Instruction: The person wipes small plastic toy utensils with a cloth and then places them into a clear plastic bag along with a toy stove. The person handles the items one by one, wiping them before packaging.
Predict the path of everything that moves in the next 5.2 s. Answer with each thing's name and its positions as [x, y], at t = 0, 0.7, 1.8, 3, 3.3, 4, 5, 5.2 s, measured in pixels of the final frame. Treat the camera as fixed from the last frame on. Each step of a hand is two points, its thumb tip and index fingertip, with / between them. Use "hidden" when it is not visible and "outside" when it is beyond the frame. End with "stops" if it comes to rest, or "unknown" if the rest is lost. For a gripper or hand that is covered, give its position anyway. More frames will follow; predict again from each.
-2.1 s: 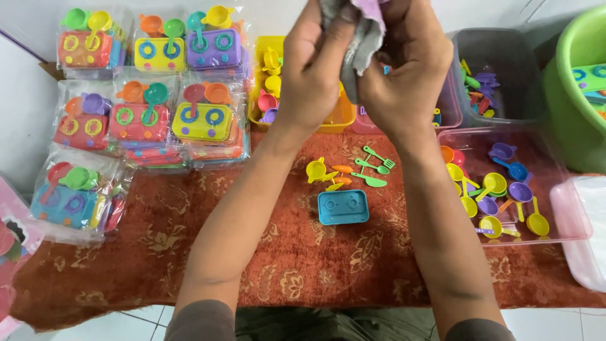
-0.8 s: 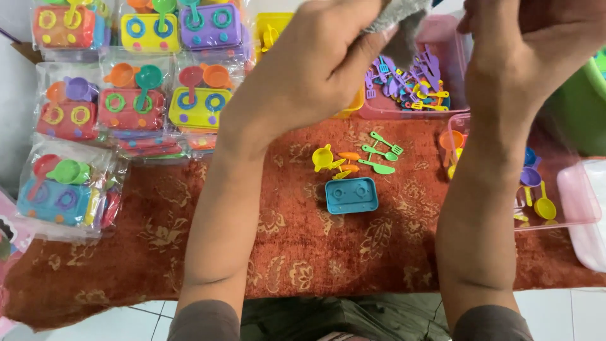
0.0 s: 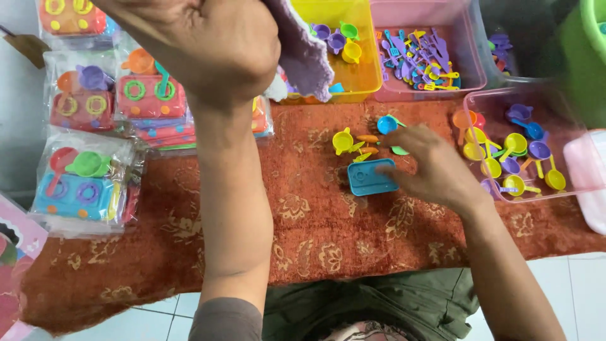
grey and purple cloth: [299, 52] [308, 193] [246, 158] stops
blue toy stove: [372, 177] [393, 166] [393, 166] [393, 166] [392, 168] outside outside outside
clear plastic bag: hidden hidden [588, 159] [397, 15] [407, 2] [425, 1] [432, 35] [424, 32]
left hand: [278, 8]/[234, 33] [301, 173]/[307, 181] [468, 172]/[469, 129] outside outside outside outside outside
right hand: [385, 169]/[380, 148] [492, 162]/[494, 154] outside/[569, 160] [386, 150]/[389, 133] [389, 170]/[383, 144] outside outside outside

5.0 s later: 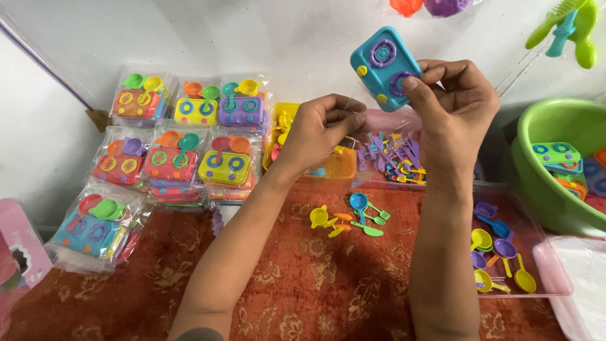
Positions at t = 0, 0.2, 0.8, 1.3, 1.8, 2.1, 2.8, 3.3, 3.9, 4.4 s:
blue toy stove: [386, 69] [381, 64] [387, 86] [389, 90] [385, 102] [384, 112] [361, 104] [360, 118] [358, 133] [368, 121]
clear plastic bag: [374, 142] [369, 139] [367, 138] [366, 140] [372, 144] [373, 151] [360, 151] [358, 156] [357, 143] [373, 108]
left hand: [362, 117]/[363, 113] [357, 112]/[359, 107] [357, 111]/[364, 105] [357, 106]/[368, 106] [360, 104]/[363, 84] [359, 105]/[368, 77] [334, 84]/[347, 73] [337, 90]/[349, 89] [342, 91]/[347, 95] [366, 116]/[372, 97]
right hand: [408, 80]/[425, 81] [401, 84]/[418, 79] [398, 92]/[427, 87] [400, 86]/[410, 76] [387, 97]/[398, 80] [383, 97]/[395, 86] [386, 96]/[390, 79] [397, 82]/[396, 89] [370, 103]/[384, 74] [380, 93]/[401, 68]

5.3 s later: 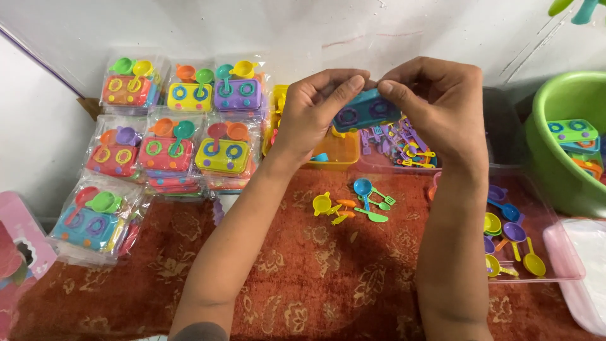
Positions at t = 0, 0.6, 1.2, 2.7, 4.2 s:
blue toy stove: [366, 111] [368, 109] [369, 107] [356, 140] [325, 137]
clear plastic bag: [365, 81] [368, 70] [376, 66] [362, 83] [326, 113]
left hand: [360, 84]/[368, 78] [359, 84]/[365, 75] [364, 92]/[369, 86] [355, 83]/[364, 80] [310, 64]/[326, 61]
right hand: [379, 81]/[385, 86] [386, 67]/[391, 79] [385, 74]/[392, 82] [381, 71]/[387, 80] [341, 224]/[338, 222]

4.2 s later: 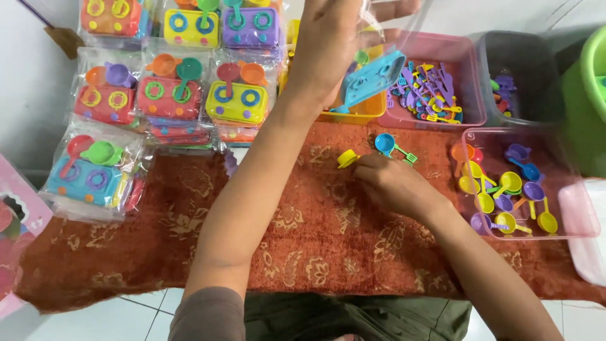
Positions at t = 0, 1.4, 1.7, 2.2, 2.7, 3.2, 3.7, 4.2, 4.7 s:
blue toy stove: [373, 79] [389, 124] [397, 125] [421, 112] [417, 109] [411, 97] [415, 90] [407, 77] [403, 70]
clear plastic bag: [379, 47] [440, 34] [440, 31] [476, 12] [471, 21] [443, 14] [441, 4] [428, 1] outside
yellow toy corn pair: hidden outside [483, 10] outside outside [475, 4] [472, 30] [436, 46] [418, 39]
left hand: outside [433, 44]/[462, 37] [425, 31]/[451, 20] [428, 95]/[454, 55] [420, 109]/[443, 92] [413, 94]/[438, 78] [410, 96]/[439, 72] [394, 65]/[420, 51] [398, 55]/[417, 31]
right hand: [363, 180]/[360, 178] outside outside outside outside outside outside [444, 24]/[444, 17] [427, 44]/[431, 23]

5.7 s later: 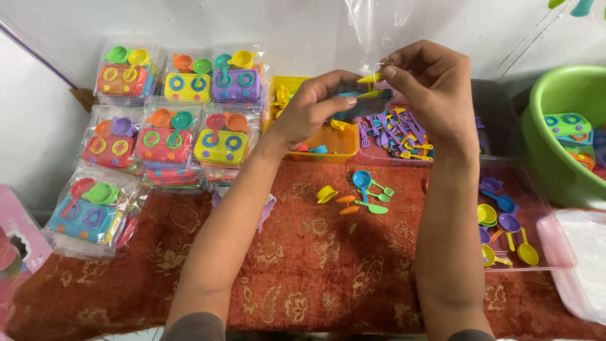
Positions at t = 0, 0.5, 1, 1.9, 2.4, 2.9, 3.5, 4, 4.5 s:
blue toy stove: [363, 103] [360, 104] [357, 103] [360, 102] [355, 136] [327, 123] [332, 140] [327, 160] [334, 162]
clear plastic bag: [371, 52] [368, 55] [372, 55] [388, 55] [364, 84] [334, 92] [344, 84] [373, 96] [382, 109]
yellow toy corn pair: [370, 86] [365, 90] [367, 83] [363, 100] [354, 141] [326, 129] [332, 146] [326, 164] [334, 168]
orange toy carrot pair: [347, 205] [347, 205] [347, 205] [347, 205] [347, 205] [344, 205] [377, 152] [443, 47] [413, 87]
left hand: [355, 101]/[368, 85] [351, 96]/[359, 91] [351, 96]/[362, 86] [349, 97]/[366, 89] [351, 81]/[368, 56] [325, 59]/[347, 58] [335, 67]/[362, 61] [359, 113]/[376, 116] [370, 123]/[389, 120]
right hand: [385, 68]/[386, 66] [380, 72]/[383, 66] [372, 88]/[380, 62] [379, 73]/[382, 67] [364, 91]/[369, 83] [354, 193]/[348, 187] [352, 165]/[346, 156] [465, 42]/[468, 30] [423, 78]/[416, 65]

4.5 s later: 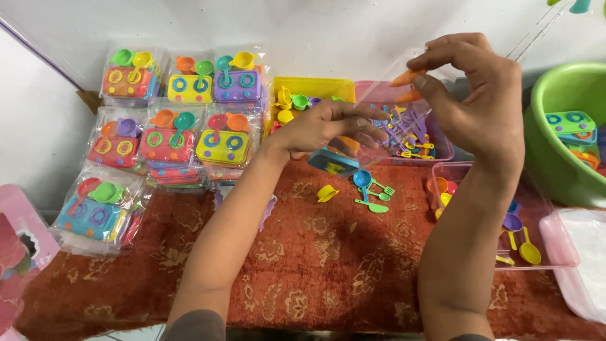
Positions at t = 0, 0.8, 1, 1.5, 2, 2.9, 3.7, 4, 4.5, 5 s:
blue toy stove: [333, 162] [358, 157] [362, 148] [365, 116] [368, 111] [368, 111] [365, 105] stops
clear plastic bag: [381, 109] [366, 79] [358, 75] [366, 61] [376, 52] [379, 52] [379, 40] [377, 47] stops
yellow toy corn pair: [333, 168] [362, 163] [366, 154] [369, 122] [373, 119] [371, 118] [369, 112] stops
orange toy carrot pair: [408, 87] [373, 118] [367, 105] [380, 65] [379, 62] [370, 72] [364, 69] [367, 75] [357, 81] [358, 75]
left hand: [368, 123]/[388, 120] [355, 89]/[377, 81] [347, 79]/[366, 66] [360, 107]/[354, 52] [367, 111]/[375, 89] [354, 110]/[370, 90] [340, 92]/[371, 80] [341, 95]/[368, 80] [338, 88]/[367, 76] [342, 88]/[357, 82]
right hand: [420, 79]/[413, 66] [377, 74]/[377, 67] [371, 103]/[380, 72] [376, 80]/[392, 63] [384, 74]/[393, 65] [377, 72]/[388, 74] [381, 61]/[380, 58] [382, 60]/[385, 63] [376, 67]/[380, 58] [370, 75]/[378, 67]

